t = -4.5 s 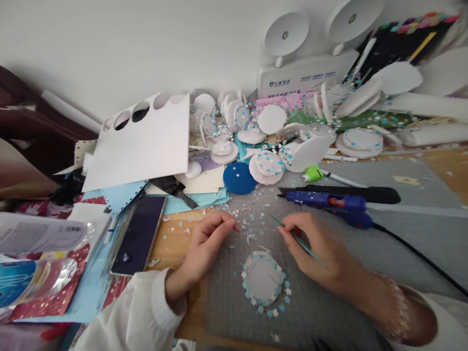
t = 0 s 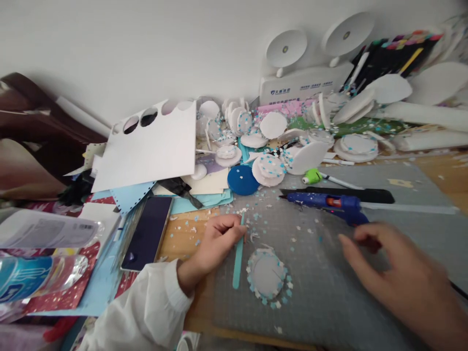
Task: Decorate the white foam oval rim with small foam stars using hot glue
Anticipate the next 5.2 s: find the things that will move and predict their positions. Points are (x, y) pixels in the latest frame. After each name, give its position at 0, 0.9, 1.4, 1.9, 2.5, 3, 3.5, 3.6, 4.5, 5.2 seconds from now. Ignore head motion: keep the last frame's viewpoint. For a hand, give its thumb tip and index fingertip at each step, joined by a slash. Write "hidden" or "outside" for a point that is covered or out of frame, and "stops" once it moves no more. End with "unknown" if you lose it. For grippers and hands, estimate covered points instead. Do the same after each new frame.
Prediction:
white foam oval with star-covered rim: (268, 275) (268, 275) (268, 275) (268, 275) (268, 275) (268, 275) (268, 275) (268, 275) (272, 260) (273, 261)
teal tweezers: (239, 252) (242, 259) (244, 261) (244, 262) (246, 257) (261, 257) (306, 274) (335, 252) (318, 229) (315, 231)
blue hot glue gun: (327, 203) (331, 212) (327, 215) (322, 207) (317, 198) stops
small white foam star: (244, 213) (255, 221) (259, 226) (259, 226) (251, 218) (259, 221) (271, 225) (275, 226) (278, 240) (276, 243)
left hand: (245, 226)/(237, 244) (255, 237)/(232, 247) (256, 244)/(234, 252) (256, 245)/(234, 252) (254, 234)/(243, 254) (251, 221)/(257, 239) (272, 244)/(265, 276) (265, 262)/(257, 269) (257, 245)/(261, 246) (259, 249)/(261, 251)
right hand: (340, 238)/(351, 240) (314, 217)/(329, 233) (312, 224)/(314, 215) unknown

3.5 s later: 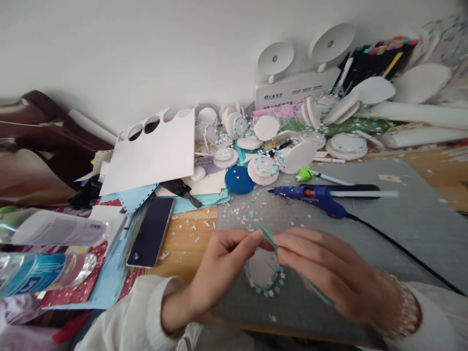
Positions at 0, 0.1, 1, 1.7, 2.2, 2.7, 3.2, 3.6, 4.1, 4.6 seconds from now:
white foam oval with star-covered rim: (264, 269) (264, 269) (267, 253) stops
teal tweezers: (290, 259) (316, 239) (303, 220) stops
small white foam star: (261, 218) (264, 219) (268, 232) (267, 235) (267, 234) (268, 234) (265, 235) hidden hidden hidden
left hand: (261, 235)/(256, 264) (256, 251)/(250, 259) (251, 239)/(255, 239) stops
right hand: (308, 270)/(278, 263) (306, 237)/(296, 238) (301, 218)/(298, 219) (298, 221)/(295, 222) (298, 223)/(296, 222) (298, 222)/(295, 220) (297, 222)/(294, 220) (298, 222)/(296, 220) (296, 222)/(294, 220) (302, 220)/(300, 221)

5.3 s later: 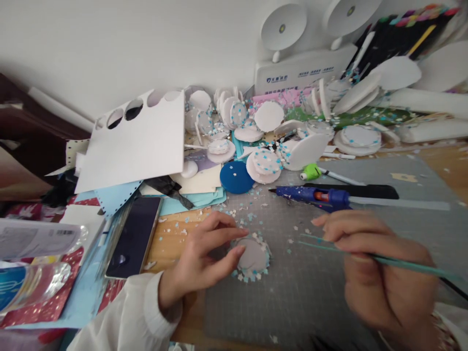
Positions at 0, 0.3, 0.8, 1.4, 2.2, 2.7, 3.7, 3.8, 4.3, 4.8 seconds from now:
white foam oval with star-covered rim: (251, 256) (251, 255) (260, 261) (256, 260) (261, 275) (267, 269) (259, 276) (259, 279) (261, 285) (252, 271)
teal tweezers: (369, 256) (349, 298) (292, 314) (297, 325) (310, 347) (341, 350) (310, 294) (308, 293) (307, 302) (376, 280)
left hand: (243, 253)/(253, 234) (253, 303)/(260, 226) (273, 282)/(262, 238) (263, 280)/(259, 236) (271, 312)/(272, 253) (277, 319)/(267, 232) (281, 323)/(272, 260) (282, 325)/(274, 262) (284, 325)/(280, 267) (265, 319)/(267, 249)
right hand: (347, 247)/(335, 253) (326, 270)/(303, 271) (269, 293)/(256, 275) (283, 296)/(257, 281) (281, 308)/(263, 304) (310, 308)/(273, 298) (285, 283)/(274, 276) (283, 282)/(272, 281) (285, 283)/(277, 294) (347, 242)/(321, 248)

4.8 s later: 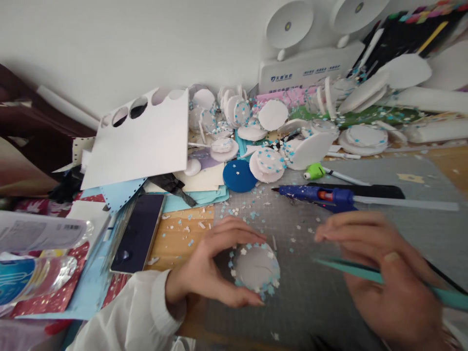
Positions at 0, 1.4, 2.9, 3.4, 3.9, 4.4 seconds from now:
white foam oval with star-covered rim: (255, 267) (267, 269) stops
teal tweezers: (380, 279) (300, 242) (304, 244) (300, 249) (303, 250) (304, 253)
left hand: (267, 315)/(270, 247) (262, 272)/(276, 249) (237, 226)/(244, 222) (248, 244)/(253, 245) (246, 242)/(252, 246) (249, 246)/(253, 251)
right hand: (352, 240)/(325, 246) (287, 234)/(287, 234) (291, 237)/(303, 245) (291, 243)/(309, 246) (293, 243)/(310, 245) (295, 246)/(311, 247)

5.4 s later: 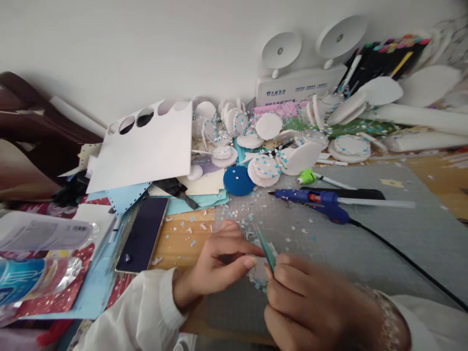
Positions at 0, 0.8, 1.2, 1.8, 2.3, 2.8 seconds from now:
teal tweezers: (269, 255) (304, 248) (298, 256) (299, 249) (292, 247) (302, 253)
left hand: (259, 262)/(266, 265) (212, 219)/(222, 258) (217, 225)/(220, 265) (221, 224)/(225, 262) (223, 224)/(225, 263) (247, 241)/(253, 241)
right hand: (267, 307)/(269, 323) (290, 242)/(286, 237) (285, 246)/(280, 246) (288, 242)/(284, 243) (285, 242)/(279, 247) (288, 246)/(304, 243)

